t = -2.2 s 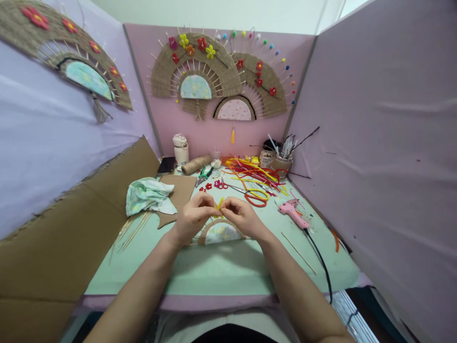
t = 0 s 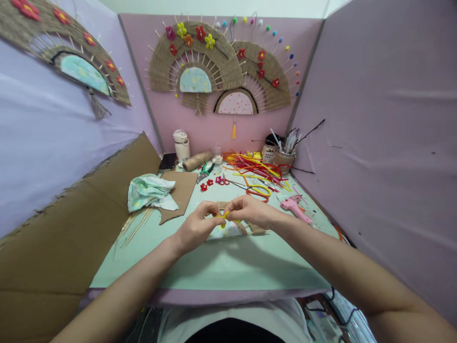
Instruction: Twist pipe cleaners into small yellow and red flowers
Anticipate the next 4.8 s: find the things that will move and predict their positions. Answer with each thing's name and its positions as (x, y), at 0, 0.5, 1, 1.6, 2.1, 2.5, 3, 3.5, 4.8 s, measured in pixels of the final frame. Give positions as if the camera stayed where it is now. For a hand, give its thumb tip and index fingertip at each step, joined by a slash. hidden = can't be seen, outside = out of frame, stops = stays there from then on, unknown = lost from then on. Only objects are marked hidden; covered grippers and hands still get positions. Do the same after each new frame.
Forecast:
yellow pipe cleaner flower: (224, 219) (226, 225) (219, 221) (216, 219) (211, 225) (211, 224) (216, 228) (220, 238) (230, 243)
left hand: (221, 221)/(223, 219) (222, 228)/(226, 229) (217, 221)/(217, 223) (217, 222)/(213, 220) (215, 225)/(209, 223) (215, 225)/(207, 225) (218, 230)/(214, 227) unknown
right hand: (227, 218)/(228, 219) (226, 217)/(228, 224) (222, 220)/(220, 219) (225, 222)/(221, 221) (224, 228)/(217, 226) (222, 225)/(220, 228) (226, 233)/(219, 232) (233, 243)/(225, 245) (240, 245)/(238, 245)

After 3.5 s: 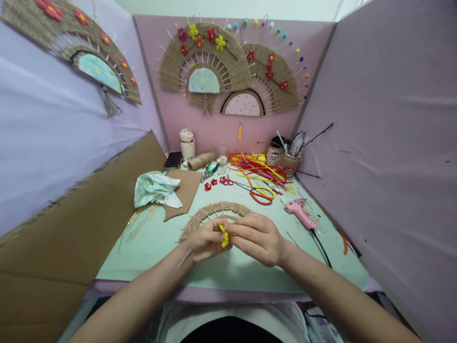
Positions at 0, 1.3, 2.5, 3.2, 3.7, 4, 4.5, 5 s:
yellow pipe cleaner flower: (225, 236) (235, 242) (236, 234) (241, 235) (246, 232) (238, 211) (232, 209) (234, 219)
right hand: (238, 242)/(229, 244) (245, 244)/(244, 244) (251, 237)/(244, 230) (243, 228)/(245, 233) (238, 223)/(249, 230) (241, 201)/(242, 209) (234, 207)/(235, 210) (231, 214)/(238, 220)

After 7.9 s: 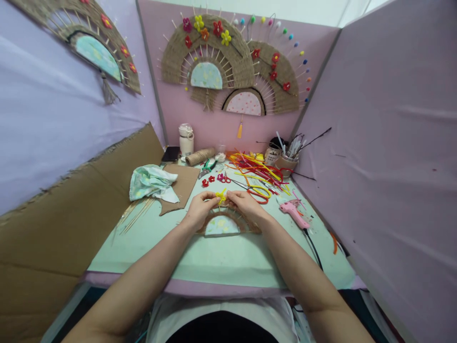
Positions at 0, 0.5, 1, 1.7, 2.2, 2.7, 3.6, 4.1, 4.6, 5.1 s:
left hand: (223, 198)/(219, 198) (224, 200)/(222, 200) (220, 197)/(223, 197) (222, 203)/(225, 207) (218, 199)/(222, 201) (219, 202)/(224, 205) (220, 201)/(223, 205) (220, 199)/(223, 200) stops
right hand: (226, 193)/(224, 202) (224, 200)/(224, 205) stops

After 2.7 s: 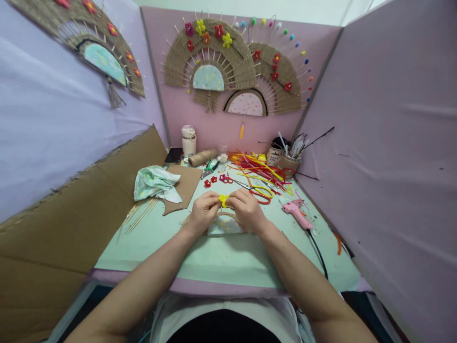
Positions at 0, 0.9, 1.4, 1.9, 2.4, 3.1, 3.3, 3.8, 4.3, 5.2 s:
left hand: (221, 202)/(226, 205) (222, 201)/(225, 205) (221, 199)/(225, 200) (221, 198)/(223, 198) (222, 199)/(225, 200) (218, 197)/(224, 198) (220, 199)/(225, 201) (222, 198)/(225, 202) (225, 197)/(227, 196) (228, 198)/(229, 199)
right hand: (227, 202)/(225, 204) (227, 201)/(224, 203) (231, 201)/(227, 198) (227, 203)/(225, 198) (228, 201)/(224, 200) (232, 192)/(229, 197) (230, 195)/(229, 201) (231, 195)/(230, 201) (233, 192)/(232, 196) (230, 196)/(229, 199)

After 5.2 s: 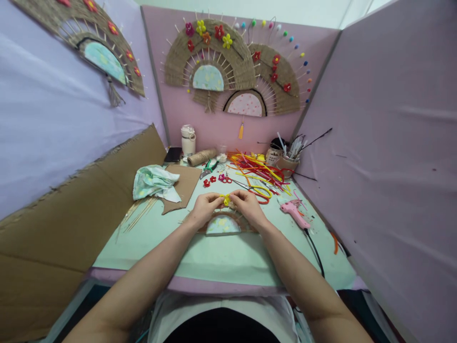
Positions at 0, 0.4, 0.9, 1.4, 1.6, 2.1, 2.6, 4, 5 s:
left hand: (227, 198)/(228, 199) (225, 204)/(228, 204) (227, 199)/(228, 202) (228, 199)/(227, 202) (227, 200)/(227, 203) (225, 197)/(223, 194) (228, 205)/(223, 199) (222, 199)/(225, 201) (218, 197)/(223, 195)
right hand: (230, 196)/(229, 199) (229, 200)/(229, 204) (232, 195)/(230, 200) (228, 200)/(229, 203) (229, 199)/(229, 203) (227, 200)/(228, 204) (227, 204)/(231, 207) (231, 194)/(232, 199) (230, 197)/(229, 200)

